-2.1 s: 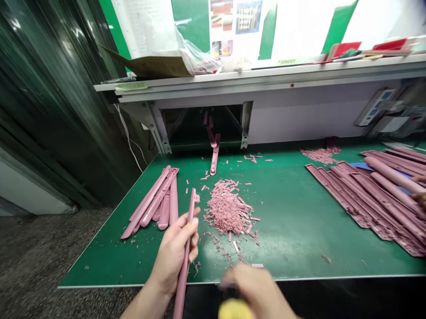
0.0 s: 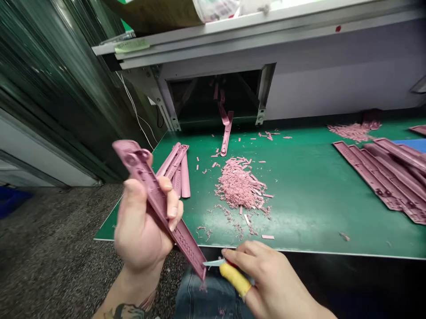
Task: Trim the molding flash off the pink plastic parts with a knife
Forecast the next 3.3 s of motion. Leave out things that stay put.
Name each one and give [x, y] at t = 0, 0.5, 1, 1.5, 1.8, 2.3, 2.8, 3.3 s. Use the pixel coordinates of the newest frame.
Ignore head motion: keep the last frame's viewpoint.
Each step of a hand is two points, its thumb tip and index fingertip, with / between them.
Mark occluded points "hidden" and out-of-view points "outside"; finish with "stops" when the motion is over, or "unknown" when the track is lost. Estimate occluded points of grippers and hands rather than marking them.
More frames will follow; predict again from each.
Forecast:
red-handled trimming knife: [221, 262] [219, 250] [265, 260] [257, 242] [243, 241] [244, 244] [240, 230] [243, 245]
long pink plastic shell: [162, 208] [134, 230] [176, 216] [181, 198] [173, 199] [185, 254] [196, 256] [154, 228]
left hand: [140, 180]/[158, 169] [141, 239]/[144, 187] [195, 208]/[169, 180] [190, 219]/[229, 218] [190, 235]/[232, 224] [204, 258]/[225, 229] [214, 257]/[224, 221] [197, 240]/[221, 221]
right hand: [232, 268]/[222, 259] [228, 253]/[223, 250] [232, 262]/[233, 259] [250, 262]/[242, 235] [241, 242]/[251, 250] [242, 247]/[247, 240] [240, 230]/[242, 231] [240, 235]/[248, 240]

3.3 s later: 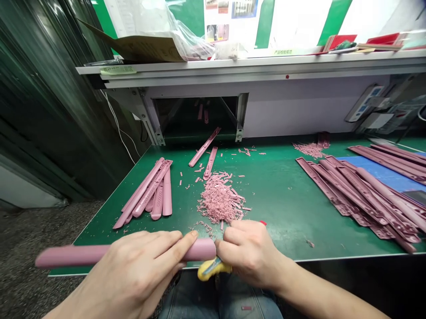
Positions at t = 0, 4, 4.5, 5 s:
red-handled trimming knife: [218, 261] [191, 306] [209, 245] [247, 173]
long pink plastic shell: [126, 253] [315, 196] stops
long pink plastic shell: [204, 147] [193, 244] [193, 243] [208, 238]
left hand: [173, 261]/[197, 239] [192, 222]/[197, 217] [194, 215]/[198, 209] [210, 240]/[209, 226]
right hand: [214, 251]/[224, 256] [193, 301]/[206, 302] [215, 250]/[211, 239] [251, 190]/[243, 185]

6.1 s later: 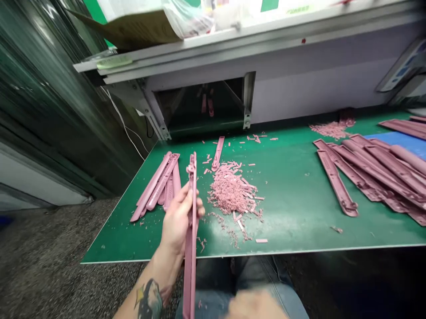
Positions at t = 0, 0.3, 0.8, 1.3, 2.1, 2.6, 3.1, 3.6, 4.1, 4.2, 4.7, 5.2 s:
red-handled trimming knife: [239, 191] [233, 200] [232, 205] [229, 208] [224, 256] [253, 260] [234, 243] [236, 251] [231, 241] [237, 244] [239, 250] [258, 248]
long pink plastic shell: [191, 235] [212, 235] [216, 239] [213, 239] [114, 232] [173, 220] [169, 214] [179, 240] [190, 269] [159, 248] [172, 217] [184, 236]
left hand: [196, 193]/[196, 185] [211, 231]/[214, 217] [212, 240]/[216, 223] [212, 234]/[214, 218] [158, 281]/[140, 219] [185, 220]/[163, 200] [180, 236]/[209, 229] unknown
right hand: [222, 297]/[216, 295] [227, 208]/[228, 217] [226, 213]/[230, 227] [231, 215]/[232, 223] [220, 258]/[218, 263] [220, 270]/[227, 267] [223, 274]/[237, 248] [238, 251]/[241, 254] [233, 240]/[242, 248] [229, 252]/[238, 241] [235, 282]/[229, 249] [254, 257]/[257, 264]

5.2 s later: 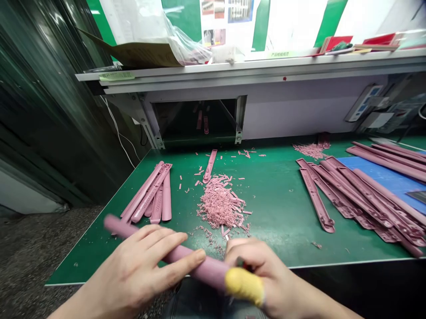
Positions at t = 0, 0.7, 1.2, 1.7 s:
red-handled trimming knife: [241, 264] [195, 277] [196, 289] hidden
long pink plastic shell: [170, 252] [179, 235] [183, 239] [181, 227]
left hand: [167, 269]/[196, 258] [180, 214]/[184, 215] [181, 216]/[193, 206] [190, 211]/[187, 200]
right hand: [236, 273]/[240, 281] outside/[200, 291] outside/[201, 304] unknown

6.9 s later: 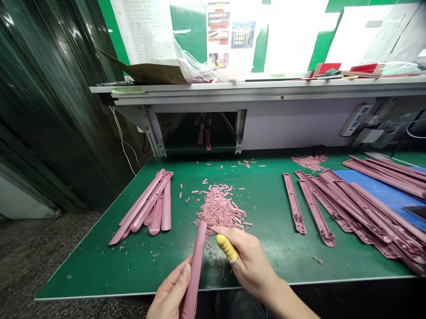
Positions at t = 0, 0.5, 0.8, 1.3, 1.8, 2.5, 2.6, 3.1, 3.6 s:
red-handled trimming knife: [214, 232] [207, 253] [213, 239] [220, 222] [215, 237] [206, 266] [211, 279] [197, 304] outside
long pink plastic shell: [195, 273] [185, 263] [178, 256] [201, 286] [178, 274] [178, 267] [166, 273] [146, 255] [151, 253]
right hand: [220, 243]/[211, 236] [196, 274]/[217, 267] unknown

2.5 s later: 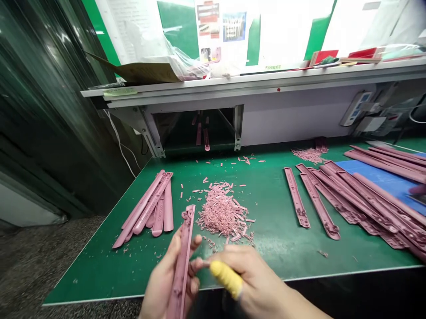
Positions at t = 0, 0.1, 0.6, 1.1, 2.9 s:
red-handled trimming knife: [209, 264] [215, 277] [203, 301] outside [230, 254]
long pink plastic shell: [182, 266] [169, 274] [143, 259] [153, 254] [193, 264]
left hand: [186, 237]/[191, 229] [170, 227]/[179, 223] [164, 291]/[161, 275] [133, 224]/[127, 209] [201, 240]/[204, 227]
right hand: [212, 272]/[214, 281] [219, 284]/[208, 281] [212, 310]/[204, 306] outside/[196, 304] [206, 274]/[212, 251]

